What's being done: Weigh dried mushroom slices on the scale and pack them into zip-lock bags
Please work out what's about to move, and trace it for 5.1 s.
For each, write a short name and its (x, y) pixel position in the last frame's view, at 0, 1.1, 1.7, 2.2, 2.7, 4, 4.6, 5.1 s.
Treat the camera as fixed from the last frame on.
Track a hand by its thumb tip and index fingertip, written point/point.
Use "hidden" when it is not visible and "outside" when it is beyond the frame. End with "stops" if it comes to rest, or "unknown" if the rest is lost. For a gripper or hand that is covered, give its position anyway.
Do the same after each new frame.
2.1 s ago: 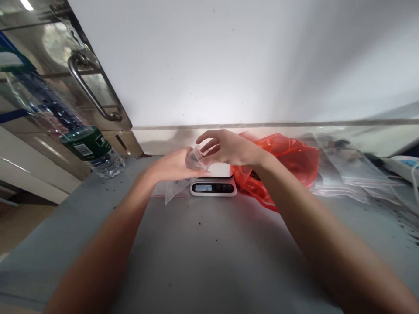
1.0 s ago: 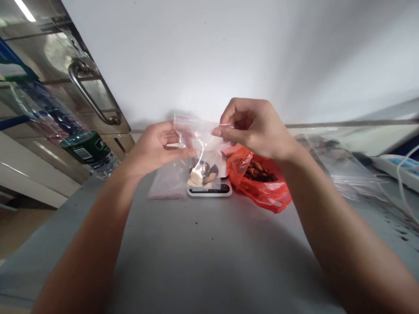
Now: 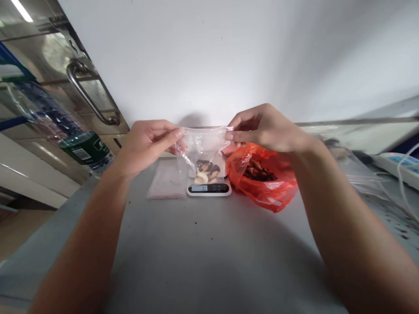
clear zip-lock bag: (204, 155) (208, 164) (203, 159) (210, 159) (211, 154) (215, 166) (210, 163) (237, 158)
left hand: (186, 134)/(186, 141) (194, 142)/(194, 150) (195, 141)/(196, 146) (197, 140)/(200, 146) (205, 154)/(206, 153) (206, 148)/(204, 160) (199, 136)/(197, 151) (223, 111)/(221, 122)
right hand: (219, 142)/(231, 140) (220, 151)/(230, 152) (217, 149)/(229, 152) (212, 144)/(224, 146) (208, 138)/(228, 140) (210, 148)/(225, 151) (208, 153)/(233, 151) (247, 163)/(235, 167)

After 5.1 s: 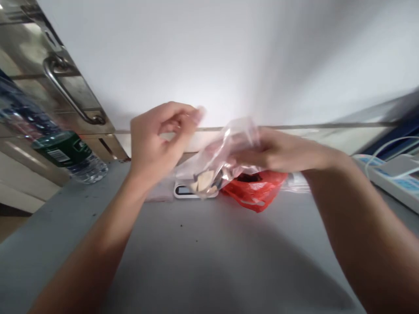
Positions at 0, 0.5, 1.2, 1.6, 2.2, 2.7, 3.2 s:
clear zip-lock bag: (217, 160) (307, 156) (313, 162) stops
handful of dried mushroom slices: hidden hidden hidden hidden hidden (241, 165) (253, 155)
left hand: (203, 114)/(202, 124) (264, 172)/(261, 181) (221, 168)/(215, 178) (209, 169)/(205, 179) (210, 174)/(204, 183) (207, 174)/(202, 183) (192, 174)/(195, 176)
right hand: (228, 165)/(217, 170) (307, 168)/(301, 144) (246, 187)/(245, 176) (238, 176)/(238, 175) unknown

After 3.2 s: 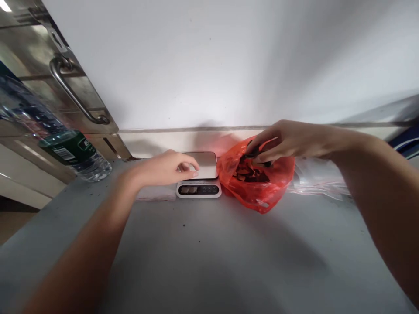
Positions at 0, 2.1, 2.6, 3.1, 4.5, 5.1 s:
clear zip-lock bag: hidden (157, 184) (157, 184) (157, 184) (168, 162) (174, 156)
handful of dried mushroom slices: (257, 155) (196, 165) stops
single dark mushroom slice: hidden (207, 168) (207, 169) (219, 158) hidden hidden
right hand: (249, 162)/(245, 162) (235, 151)/(228, 151) (216, 167)/(211, 174) (226, 154)/(219, 158) (250, 157)/(245, 163) (187, 159)/(191, 167)

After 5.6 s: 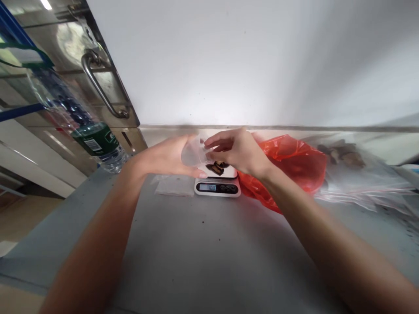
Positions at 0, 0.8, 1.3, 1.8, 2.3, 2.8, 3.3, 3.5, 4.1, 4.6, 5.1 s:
clear zip-lock bag: (191, 157) (176, 169) (177, 172) (183, 175) (184, 176) (187, 169) (181, 168) (175, 173) (197, 167) (237, 171) (243, 158)
handful of dried mushroom slices: (217, 167) (217, 167) (212, 161) (216, 162) (216, 160) (200, 141) (170, 175) (165, 178) (192, 182) hidden hidden
left hand: (210, 175)/(204, 145) (195, 178)/(183, 149) (197, 181)/(191, 154) (202, 185)/(197, 162) (204, 186)/(197, 163) (214, 170)/(209, 150) (206, 169)/(203, 154) (195, 180)/(191, 157) (217, 171)/(219, 158) (240, 152)/(232, 163) (230, 143)/(228, 153)
right hand: (207, 156)/(204, 150) (221, 164)/(219, 139) (218, 169)/(205, 163) (222, 166)/(213, 164) (221, 163)/(214, 160) (208, 156)/(197, 151) (205, 142)/(201, 136) (217, 170)/(207, 169) (228, 142)/(226, 144) (255, 146)/(265, 149) (264, 149)/(271, 145)

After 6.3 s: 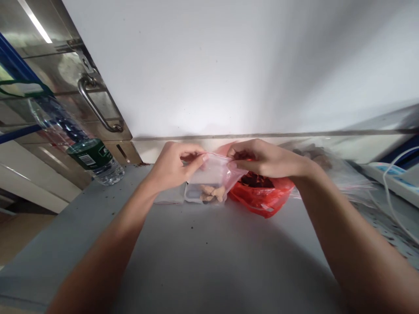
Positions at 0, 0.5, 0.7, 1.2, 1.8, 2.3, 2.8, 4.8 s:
clear zip-lock bag: (214, 178) (218, 180) (218, 183) (215, 177) (283, 147) (334, 160) (326, 163) (307, 166)
handful of dried mushroom slices: (213, 193) (218, 194) (221, 196) (216, 190) (255, 161) (288, 156) (311, 152) hidden
left hand: (209, 157)/(208, 170) (212, 158)/(211, 171) (215, 161)/(210, 178) (209, 161)/(207, 171) (238, 140)/(243, 140) (283, 198)/(278, 190) (293, 198)/(283, 199) (246, 189)/(232, 198)
right hand: (227, 168)/(232, 170) (217, 166)/(230, 170) (211, 166)/(222, 171) (230, 163)/(237, 166) (285, 147)/(266, 143) (335, 168)/(317, 154) (330, 151)/(321, 139) unknown

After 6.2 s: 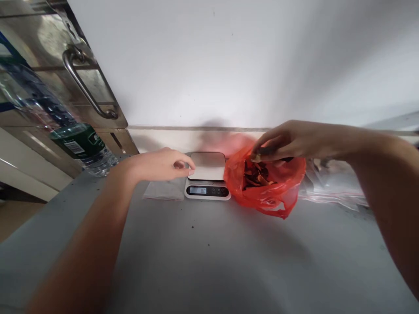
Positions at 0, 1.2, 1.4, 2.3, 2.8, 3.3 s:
handful of dried mushroom slices: (263, 154) (208, 165) stops
pinch of dried mushroom slices: hidden hidden hidden (251, 176) (266, 164) (212, 161)
left hand: (191, 172)/(191, 174) (183, 175)/(180, 178) (182, 176)/(179, 178) (186, 178)/(184, 179) (186, 177)/(184, 177) (193, 178)/(184, 180)
right hand: (260, 159)/(255, 161) (258, 177)/(261, 176) (247, 180)/(252, 178) (256, 182)/(261, 183) (266, 173)/(265, 174) (217, 167)/(213, 171)

